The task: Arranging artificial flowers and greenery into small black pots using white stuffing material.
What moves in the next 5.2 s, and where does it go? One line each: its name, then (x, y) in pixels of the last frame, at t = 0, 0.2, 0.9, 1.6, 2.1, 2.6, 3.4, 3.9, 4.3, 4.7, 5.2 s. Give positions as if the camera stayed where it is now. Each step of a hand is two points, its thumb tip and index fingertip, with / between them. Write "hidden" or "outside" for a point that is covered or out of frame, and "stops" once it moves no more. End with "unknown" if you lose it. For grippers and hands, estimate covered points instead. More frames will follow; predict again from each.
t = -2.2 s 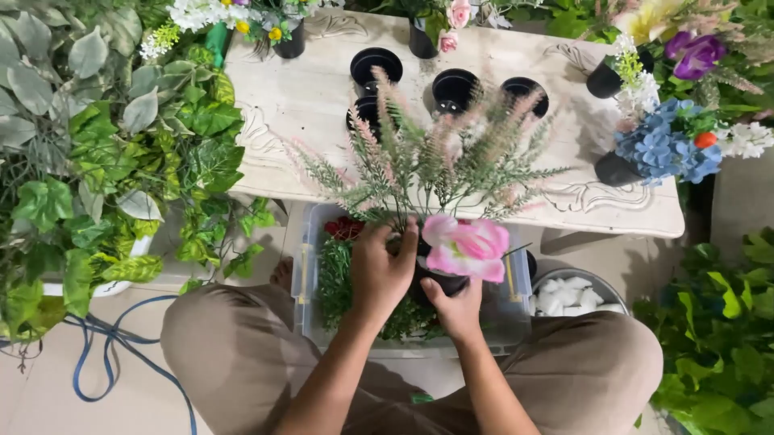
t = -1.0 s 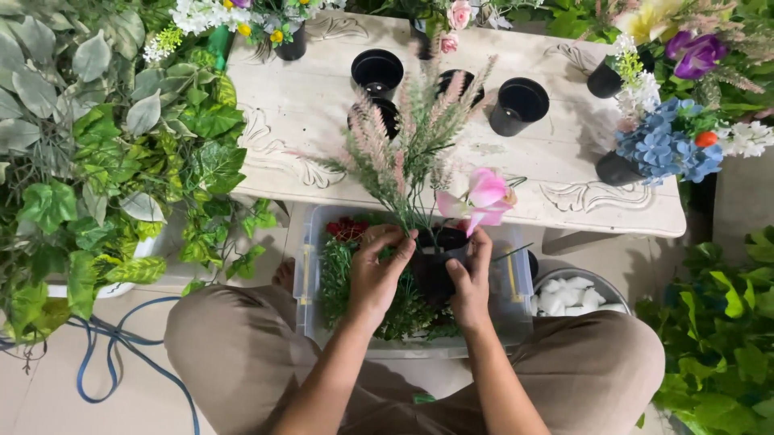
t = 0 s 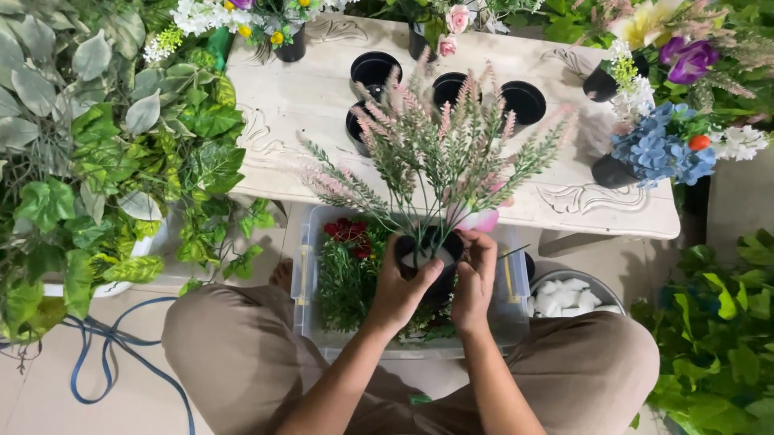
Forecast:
black pot with pink flower and pink-tipped sprigs: (429, 227) (422, 228) (415, 231) (420, 238) (415, 240) (419, 245) (415, 240) (413, 231) (409, 225) (407, 224) (413, 224)
left hand: (447, 262)/(427, 231) (445, 270)/(418, 231) (449, 273)/(398, 230) (445, 284)/(437, 266) (440, 288)/(434, 270) (442, 302)/(425, 301) (453, 277)/(418, 272) (453, 264)/(427, 270) (435, 268)/(428, 275) (433, 254)/(390, 239) (421, 254)/(399, 233)
right hand: (462, 265)/(467, 234) (450, 249)/(448, 234) (444, 256)/(450, 262) (445, 262)/(449, 260) (436, 274)/(441, 289) (429, 287)/(433, 286) (442, 277)/(440, 282) (458, 257)/(479, 270) (412, 258)/(414, 239) (409, 254)/(417, 251) (419, 269)/(432, 273)

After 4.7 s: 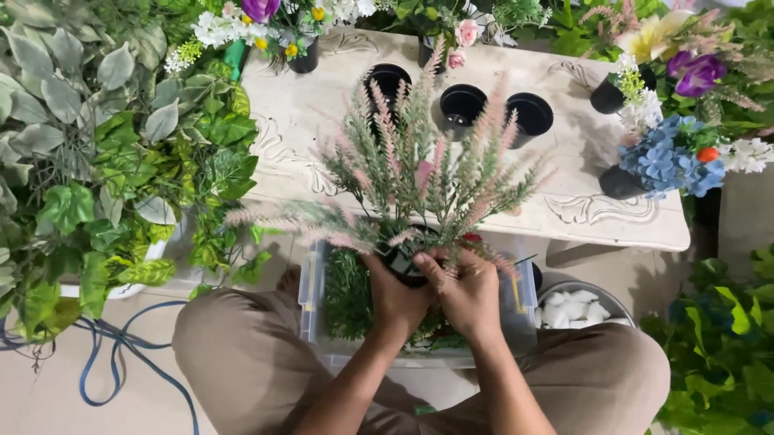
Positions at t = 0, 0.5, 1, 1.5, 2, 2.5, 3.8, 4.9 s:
black pot with pink flower and pink-tipped sprigs: (416, 232) (422, 232) (426, 230) (434, 233) (443, 212) (447, 213) (455, 191) (441, 168)
left hand: (441, 261)/(399, 246) (430, 262)/(408, 240) (456, 273)/(403, 229) (457, 289)/(412, 243) (435, 261)/(422, 208) (424, 216)/(403, 225) (437, 213)/(417, 183) (429, 194)/(424, 186)
right hand: (418, 262)/(426, 259) (428, 276)/(441, 281) (433, 269)/(435, 274) (458, 265)/(469, 234) (437, 280)/(473, 245) (434, 267)/(457, 247) (439, 253)/(464, 243) (431, 212)/(452, 201)

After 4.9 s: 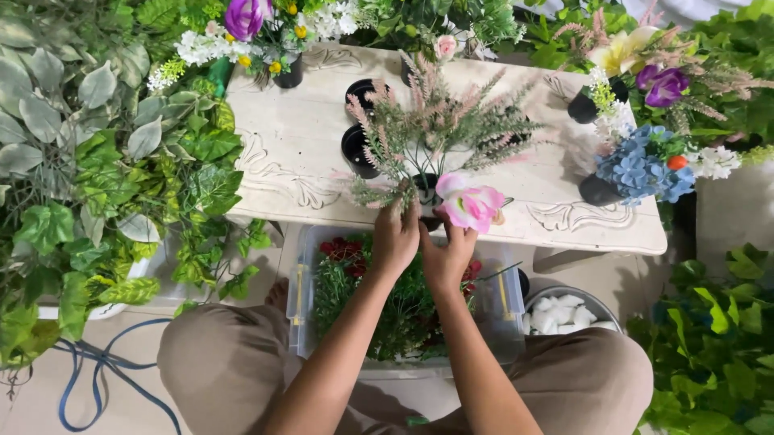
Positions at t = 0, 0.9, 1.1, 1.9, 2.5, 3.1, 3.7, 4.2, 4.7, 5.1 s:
red artificial flower cluster: (342, 251) (342, 251) (342, 251) (342, 251) (342, 251) (342, 251) (355, 250) (368, 251) (398, 270) (425, 277)
left hand: (416, 201)/(411, 194) (421, 216)/(404, 196) (425, 199)/(407, 184) (425, 213)/(429, 204) (413, 205)/(410, 189) (402, 304)/(392, 276) (362, 267)/(357, 252) (356, 265)/(357, 266) (376, 241)/(386, 229) (406, 242)/(413, 211)
right hand: (420, 219)/(439, 208) (419, 235)/(447, 213) (437, 227)/(464, 214) (428, 216)/(433, 187) (440, 228)/(463, 199) (419, 311)/(423, 287) (420, 318)/(426, 298) (427, 303)/(426, 285) (452, 248)/(456, 230) (451, 231)/(463, 210)

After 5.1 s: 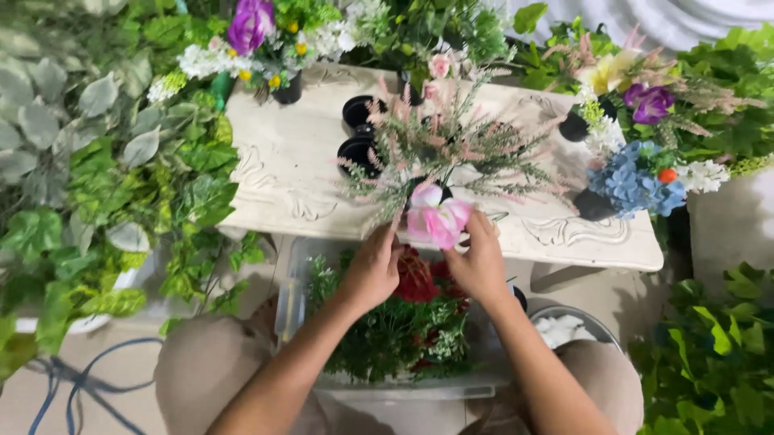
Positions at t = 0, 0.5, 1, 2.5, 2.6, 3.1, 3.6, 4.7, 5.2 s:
black pot with pink flower and pink-tipped sprigs: (431, 184) (431, 184) (431, 184) (431, 184) (431, 184) (431, 167) stops
red artificial flower cluster: (415, 273) (413, 267) (421, 256) (429, 227) (428, 222) (426, 212) (422, 218) (426, 218) (431, 205)
left hand: (397, 247)/(404, 217) (400, 253)/(394, 238) (409, 252)/(406, 244) (416, 243)/(413, 233) (413, 232)/(413, 227) (405, 212)/(402, 210) (416, 225)/(415, 217) (418, 224)/(412, 227) (426, 202)/(423, 215)
right hand: (441, 236)/(452, 216) (444, 240)/(454, 232) (448, 282)/(436, 260) (458, 234)/(457, 225) (463, 232)/(463, 223) (459, 219)/(458, 210) (453, 234)/(449, 229) (454, 237)/(454, 231) (465, 211)/(463, 205)

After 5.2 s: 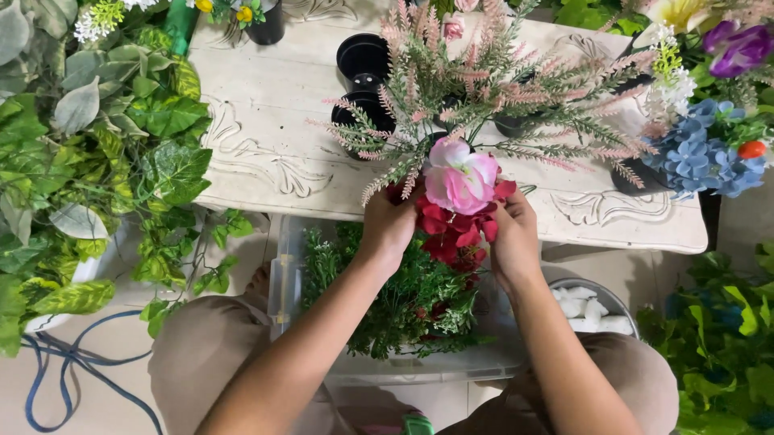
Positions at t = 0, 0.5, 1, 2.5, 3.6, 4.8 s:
red artificial flower cluster: (453, 225) (438, 219) (435, 223) (435, 222) (444, 219) (442, 203)
left hand: (435, 186)/(432, 202) (432, 182)/(423, 188) (429, 171)/(420, 163) (424, 180)/(422, 174) (443, 166)/(431, 170) (451, 209)/(428, 164)
right hand: (485, 195)/(482, 187) (464, 200)/(468, 192) (459, 196)/(471, 192) (442, 225)/(450, 199) (453, 204)/(456, 187) (450, 227)/(457, 201)

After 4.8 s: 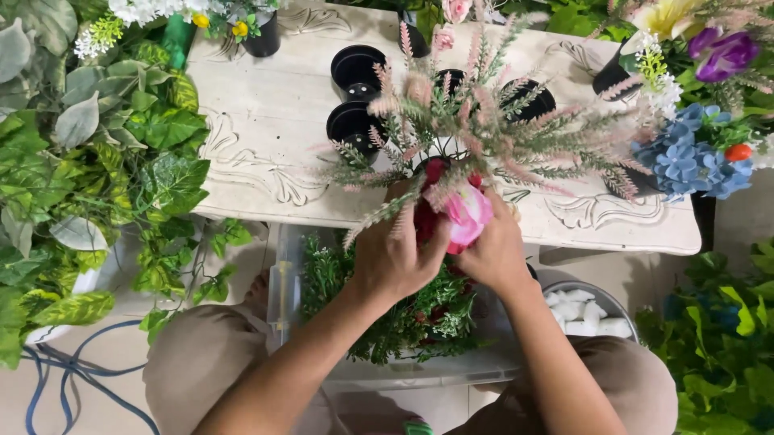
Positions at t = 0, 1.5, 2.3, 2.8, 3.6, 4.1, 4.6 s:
black pot with pink flower and pink-tipped sprigs: (443, 162) (441, 163) (441, 165) (445, 166) (441, 167) (430, 158) (273, 107)
red artificial flower cluster: (440, 209) (443, 218) (446, 215) (453, 214) (454, 213) (446, 207) (299, 142)
left hand: (448, 216)/(425, 172) (408, 208)/(409, 191) (430, 240)/(419, 212) (443, 235)/(398, 185) (453, 240)/(433, 201) (441, 244)/(426, 196) (275, 184)/(268, 142)
right hand: (449, 233)/(455, 207) (476, 210)/(471, 196) (474, 215)/(476, 205) (482, 217)/(498, 185) (480, 226)/(486, 198) (470, 224)/(477, 190) (332, 161)/(345, 121)

